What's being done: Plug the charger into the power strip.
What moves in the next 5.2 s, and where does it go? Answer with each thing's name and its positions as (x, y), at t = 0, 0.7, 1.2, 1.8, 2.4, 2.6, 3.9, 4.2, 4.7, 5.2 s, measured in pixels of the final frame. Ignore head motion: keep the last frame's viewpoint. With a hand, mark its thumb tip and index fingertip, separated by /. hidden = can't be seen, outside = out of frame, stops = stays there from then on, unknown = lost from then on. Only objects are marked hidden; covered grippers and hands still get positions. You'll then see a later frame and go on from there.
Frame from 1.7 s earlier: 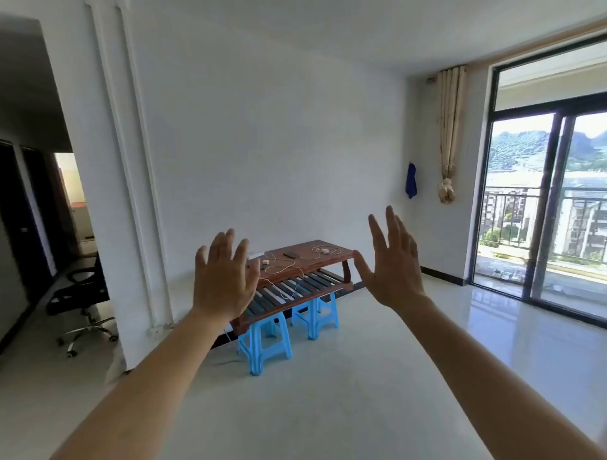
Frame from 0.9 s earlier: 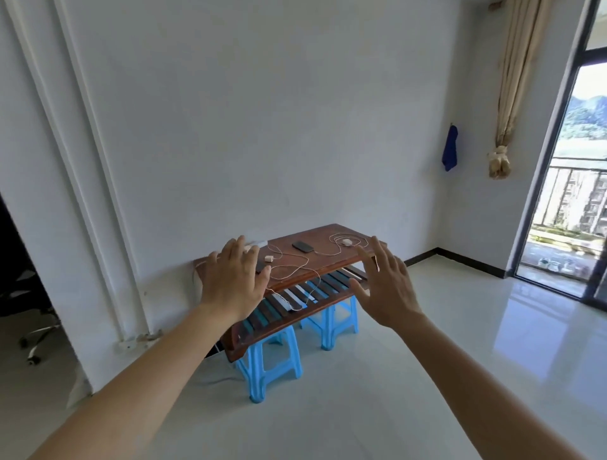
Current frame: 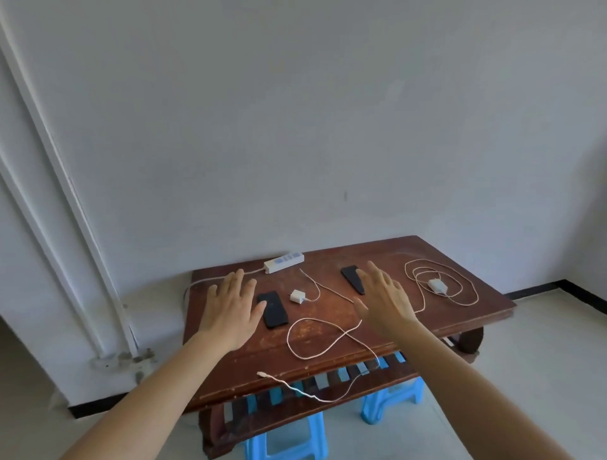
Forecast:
small white charger plug: (298, 297) (298, 297) (298, 297) (288, 254) (278, 259) (279, 262) (274, 258) stops
white charging cable: (341, 334) (341, 334) (341, 334) (329, 300) (332, 295) (332, 299) (325, 295) (323, 302) (306, 292) (336, 315)
left hand: (263, 298)/(249, 278) (271, 298)/(261, 291) (272, 277)/(262, 268) (267, 278)/(264, 265) (266, 276)/(257, 266) (257, 282)/(250, 274) (256, 283)/(248, 276) (256, 284)/(249, 277) (255, 289)/(242, 286) (286, 310)/(260, 288)
right hand: (352, 297)/(360, 268) (308, 286)/(301, 276) (302, 299)/(295, 283) (290, 253)/(293, 252) (278, 256)/(277, 256) (281, 258)/(278, 257) (271, 256)/(274, 259) (271, 259)/(272, 260) (274, 261)/(280, 253) (342, 327)/(356, 324)

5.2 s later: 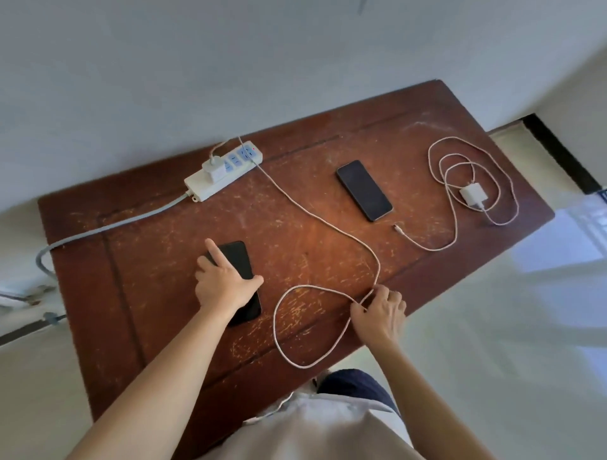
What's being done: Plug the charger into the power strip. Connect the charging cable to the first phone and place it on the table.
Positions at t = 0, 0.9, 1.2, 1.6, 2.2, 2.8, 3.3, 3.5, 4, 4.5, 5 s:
white charging cable: (356, 300) (294, 296) (292, 306) (300, 325) (269, 337) (242, 333) (234, 313) (224, 305) (236, 372) (234, 357) (220, 424)
black smartphone: (235, 281) (203, 358) (230, 330) (243, 325) (209, 328) (200, 384) (203, 353) (201, 345) (148, 357) (153, 357) (144, 332)
left hand: (261, 276)/(205, 241) (224, 338)/(194, 342) (256, 329)/(219, 299) (265, 335)/(239, 292) (231, 322)/(196, 308) (192, 359)/(222, 358) (189, 329)/(212, 330) (186, 322)/(204, 331) (156, 334)/(121, 353) (159, 330)/(148, 330) (25, 351)/(120, 290)
right hand: (358, 304)/(375, 290) (288, 292)/(283, 287) (293, 305)/(282, 290) (303, 315)/(321, 281) (285, 353)/(288, 357) (265, 301)/(255, 301) (266, 339)/(247, 401) (265, 335)/(256, 334) (381, 235)/(366, 234) (286, 302)/(284, 270) (282, 291)/(249, 322)

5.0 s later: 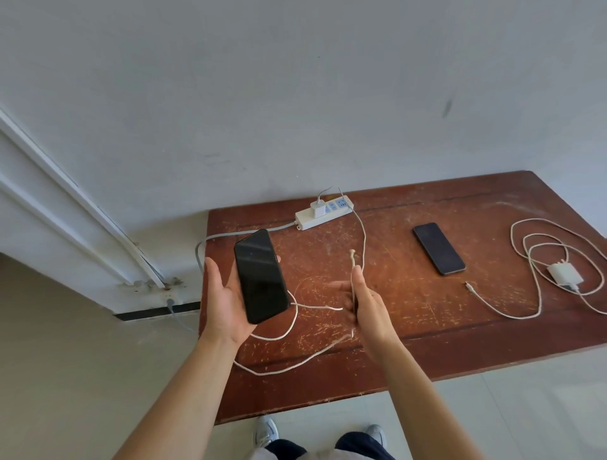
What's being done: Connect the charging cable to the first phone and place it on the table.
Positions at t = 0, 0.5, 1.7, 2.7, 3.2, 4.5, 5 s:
white charging cable: (303, 308) (304, 308) (296, 307) (301, 309) (302, 310) (295, 321) (297, 335)
black smartphone: (261, 276) (267, 258) (269, 245) (278, 246) (283, 249) (270, 250) (278, 281)
left hand: (211, 258)/(255, 250) (222, 248)/(260, 232) (239, 230)/(273, 222) (246, 230)/(288, 222) (253, 229)/(291, 224) (247, 234)/(272, 233) (262, 263)/(274, 269)
right hand: (352, 269)/(325, 288) (361, 261)/(336, 264) (307, 279)/(297, 302) (316, 269)/(299, 295) (325, 272)/(312, 276) (305, 274)/(296, 277) (308, 326)/(325, 311)

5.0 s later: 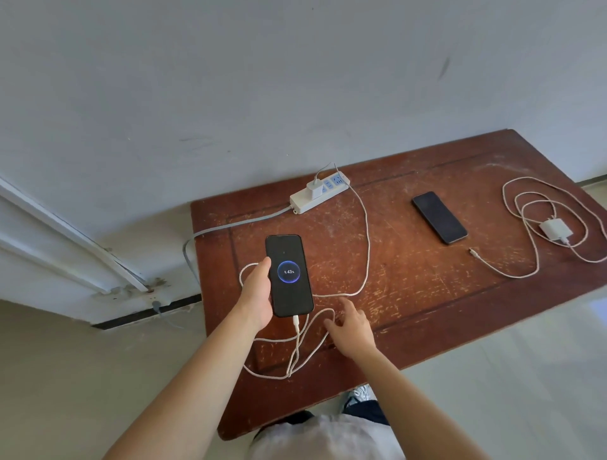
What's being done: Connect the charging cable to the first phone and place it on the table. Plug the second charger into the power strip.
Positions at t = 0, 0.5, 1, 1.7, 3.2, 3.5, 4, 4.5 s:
white charging cable: (306, 322) (322, 313) (320, 309) (315, 290) (315, 290) (315, 290) (315, 290) (341, 306)
large white charger plug: (556, 230) (556, 230) (556, 230) (556, 230) (551, 220) (539, 157) (415, 175) (384, 180)
white charging cable: (525, 221) (525, 221) (525, 221) (525, 221) (525, 221) (584, 195) (540, 196) (518, 192)
left hand: (270, 259)/(283, 263) (284, 261)/(296, 263) (279, 250)/(280, 253) (316, 261)/(302, 250) (500, 233)/(490, 224) (467, 203)/(449, 184) (371, 223)/(346, 214) (344, 203)/(347, 178)
right hand: (328, 318)/(340, 298) (365, 290)/(367, 287) (343, 289)/(340, 285) (388, 288)/(395, 275) (547, 219)/(563, 221) (542, 157)/(539, 154) (421, 186)/(414, 164) (385, 186)/(387, 170)

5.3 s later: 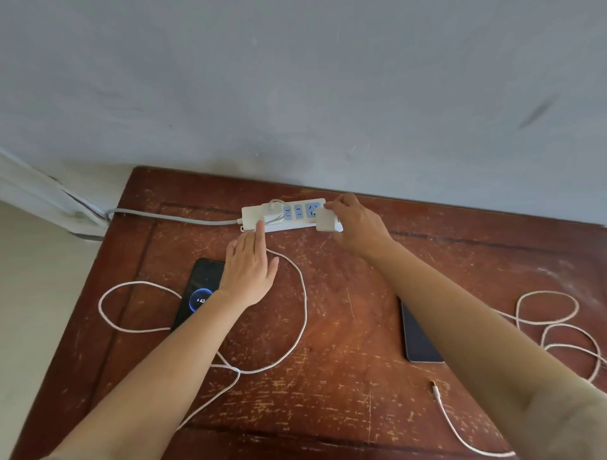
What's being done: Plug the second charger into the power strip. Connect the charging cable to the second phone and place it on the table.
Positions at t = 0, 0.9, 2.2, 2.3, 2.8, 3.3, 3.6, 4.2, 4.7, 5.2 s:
large white charger plug: (327, 220) (315, 214) (321, 216) stops
white charging cable: (541, 327) (514, 251) (554, 371) (557, 373) outside outside outside outside outside outside
black smartphone with gray case: (419, 330) (419, 330) (426, 312) (425, 312) (493, 368) (496, 333) (472, 355) (507, 377) (505, 382) (513, 382)
left hand: (276, 258)/(258, 224) (275, 253)/(257, 217) (458, 328)/(406, 283) (451, 327)/(404, 285) (541, 365)/(488, 351) (444, 309)/(506, 305) (441, 328)/(496, 311) (484, 336)/(538, 331) (481, 353)/(523, 331) (473, 339)/(545, 333)
right hand: (338, 230)/(329, 203) (315, 226)/(311, 206) (490, 432)/(485, 405) (506, 433)/(501, 407) (586, 391)/(567, 379) outside outside outside outside outside

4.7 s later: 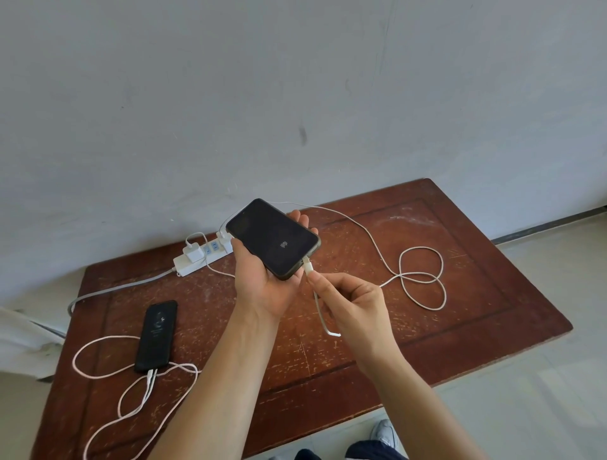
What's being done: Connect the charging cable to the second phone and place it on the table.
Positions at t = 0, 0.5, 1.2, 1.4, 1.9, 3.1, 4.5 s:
black smartphone with gray case: (273, 238) (273, 235) (280, 238) (283, 239) (287, 244) (284, 254) (292, 296)
left hand: (247, 225)/(282, 218) (242, 222)/(283, 211) (250, 225)/(291, 218) (253, 224)/(294, 217) (254, 228)/(286, 226) (256, 237)/(281, 240) (277, 283)/(286, 293)
right hand: (313, 271)/(304, 284) (310, 268)/(306, 285) (314, 266)/(310, 283) (317, 267)/(312, 284) (332, 263)/(321, 270) (322, 279)/(315, 286) (341, 326)/(338, 313)

